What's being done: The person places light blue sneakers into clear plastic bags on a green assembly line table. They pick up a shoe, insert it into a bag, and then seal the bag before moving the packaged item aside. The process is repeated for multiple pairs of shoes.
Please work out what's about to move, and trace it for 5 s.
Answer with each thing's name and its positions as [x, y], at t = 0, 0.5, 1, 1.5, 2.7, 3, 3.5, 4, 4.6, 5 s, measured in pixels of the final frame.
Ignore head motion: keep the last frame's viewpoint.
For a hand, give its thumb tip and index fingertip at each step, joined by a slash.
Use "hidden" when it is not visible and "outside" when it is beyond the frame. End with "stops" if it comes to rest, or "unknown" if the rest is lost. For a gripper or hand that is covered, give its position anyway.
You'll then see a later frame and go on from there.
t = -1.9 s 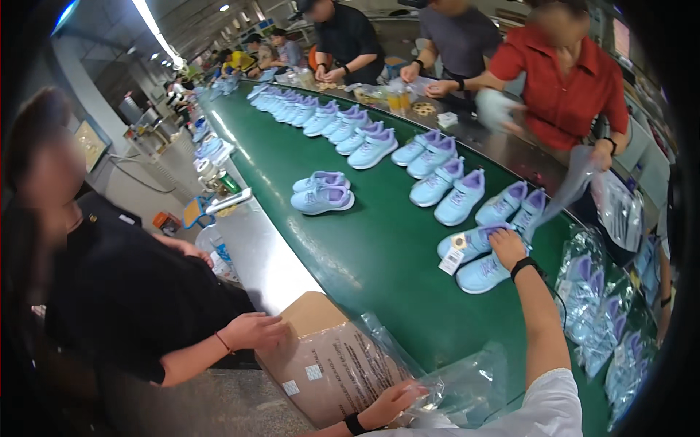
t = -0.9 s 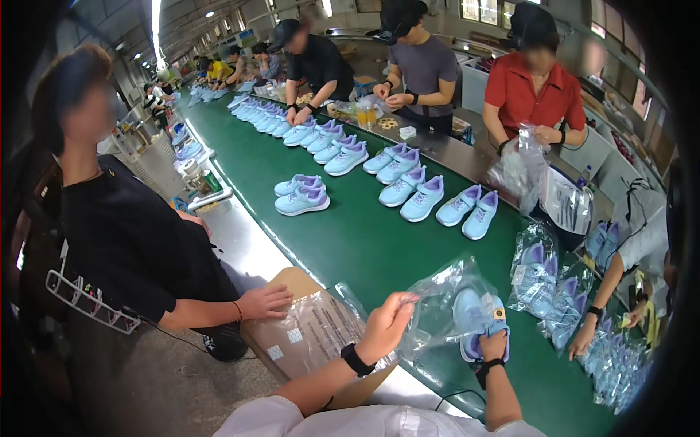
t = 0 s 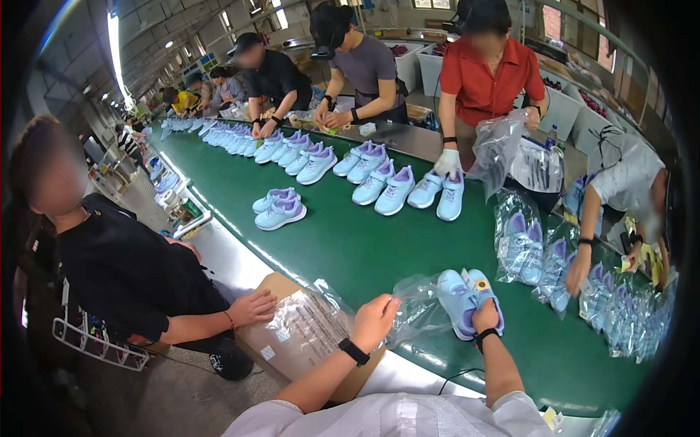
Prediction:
light blue sneaker pair with hang tag: [469, 303] [493, 379] [445, 374] [445, 340] [426, 308] [437, 314] [476, 299] [460, 303] stops
clear plastic bag: [421, 309] [430, 328] [401, 332] [413, 306] [409, 307] [427, 321] [468, 312] [455, 309] stops
clear plastic bag: [308, 326] [308, 326] [308, 326] [308, 326] [308, 326] [308, 326] [308, 326] [308, 326] [308, 326] [285, 329]
left hand: [397, 302]/[395, 302] [424, 317]/[421, 314] [410, 342]/[413, 327] [455, 377]/[460, 364] [482, 380]/[482, 375] [444, 400]/[459, 394] [341, 366]/[345, 353] [276, 365]/[267, 361] [280, 360]/[282, 362] [270, 358]/[270, 358]
right hand: [478, 312]/[487, 303] [505, 377]/[502, 361] [454, 386]/[461, 366] [461, 363]/[471, 358] [441, 334]/[444, 332] [450, 334]/[461, 325] [465, 331]/[473, 313] [382, 275]/[379, 270] [312, 371]/[309, 356] [316, 360]/[316, 356]

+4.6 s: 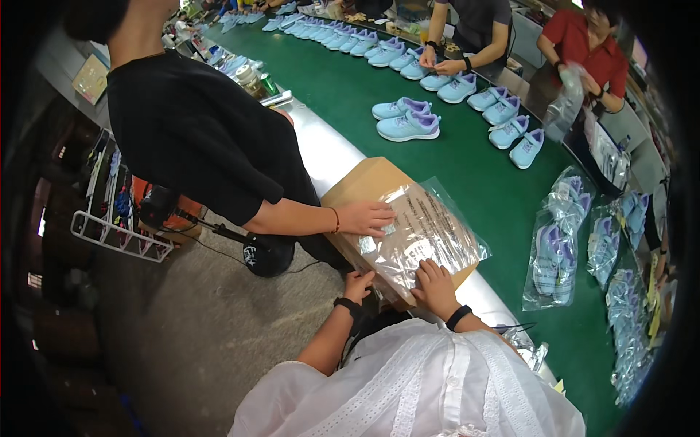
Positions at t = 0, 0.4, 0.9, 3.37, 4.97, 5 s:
clear plastic bag: [421, 237] [408, 237] [404, 228] [461, 259] [458, 227] [457, 225]
left hand: [373, 271]/[369, 273] [365, 268]/[363, 267] [407, 255]/[407, 258] [307, 368]/[309, 338] [438, 178]/[439, 183] [435, 175]/[435, 180]
right hand: [415, 290]/[418, 273] [425, 279]/[428, 274] [404, 263]/[415, 259] [480, 230]/[478, 227] [453, 257]/[451, 244] [452, 256]/[449, 243]

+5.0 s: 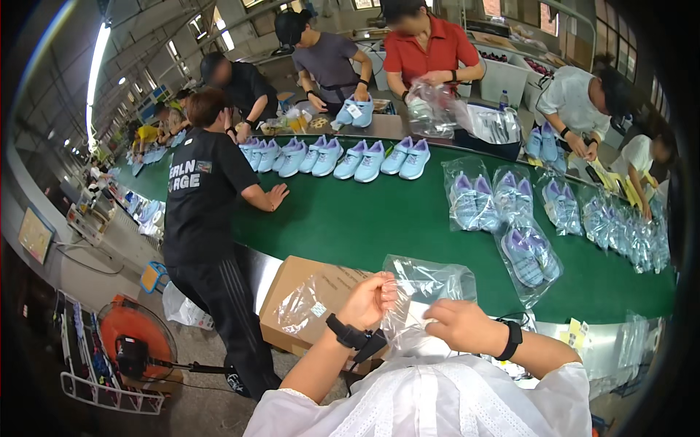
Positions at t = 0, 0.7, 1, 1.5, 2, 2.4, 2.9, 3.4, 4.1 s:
clear plastic bag: [428, 298] [406, 310] [428, 253] [433, 255] [419, 319] [408, 309] [402, 311] [383, 317] [372, 313]
left hand: [386, 274]/[389, 279] [377, 264]/[381, 273] [400, 276]/[406, 285] [406, 309]/[408, 309] [395, 313]/[398, 315] [369, 304]/[374, 311] [363, 302]/[367, 309] [350, 315]/[352, 321] [333, 322]/[335, 327]
right hand: [440, 333]/[431, 326] [442, 347]/[435, 341] [437, 256]/[439, 233] [431, 289]/[427, 294] [428, 320]/[433, 311] [419, 326]/[426, 315] [413, 328]/[423, 319] [401, 324]/[406, 310] [355, 336]/[361, 307]

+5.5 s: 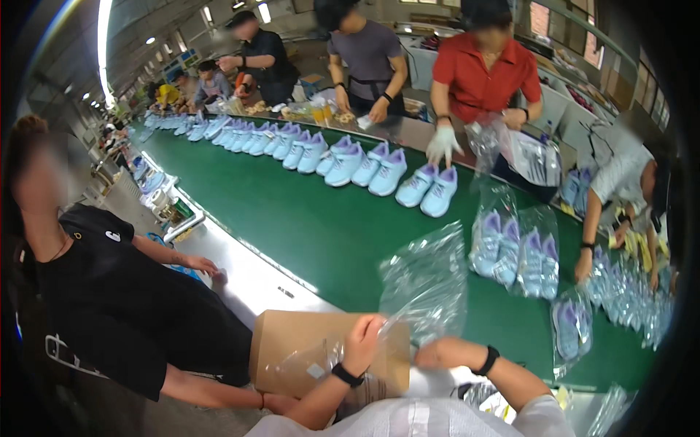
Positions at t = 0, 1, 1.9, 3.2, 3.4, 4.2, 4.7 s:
clear plastic bag: [424, 286] [380, 296] [380, 283] [446, 307] [415, 295] [411, 265] [386, 268]
light blue sneaker pair: [380, 170] [378, 169] [458, 304] [439, 354] [432, 342] [439, 323] [416, 319]
left hand: [376, 326]/[380, 326] [266, 325]/[271, 323] [343, 304]/[346, 312] [432, 292]/[434, 295] [439, 311]/[438, 307] [441, 340]/[434, 316] [447, 303]/[435, 303]
right hand: [427, 359]/[423, 353] [374, 169]/[380, 156] [471, 293]/[460, 296] [449, 361]/[452, 344] [445, 349]/[453, 333] [444, 337]/[456, 331] [421, 335]/[425, 329]

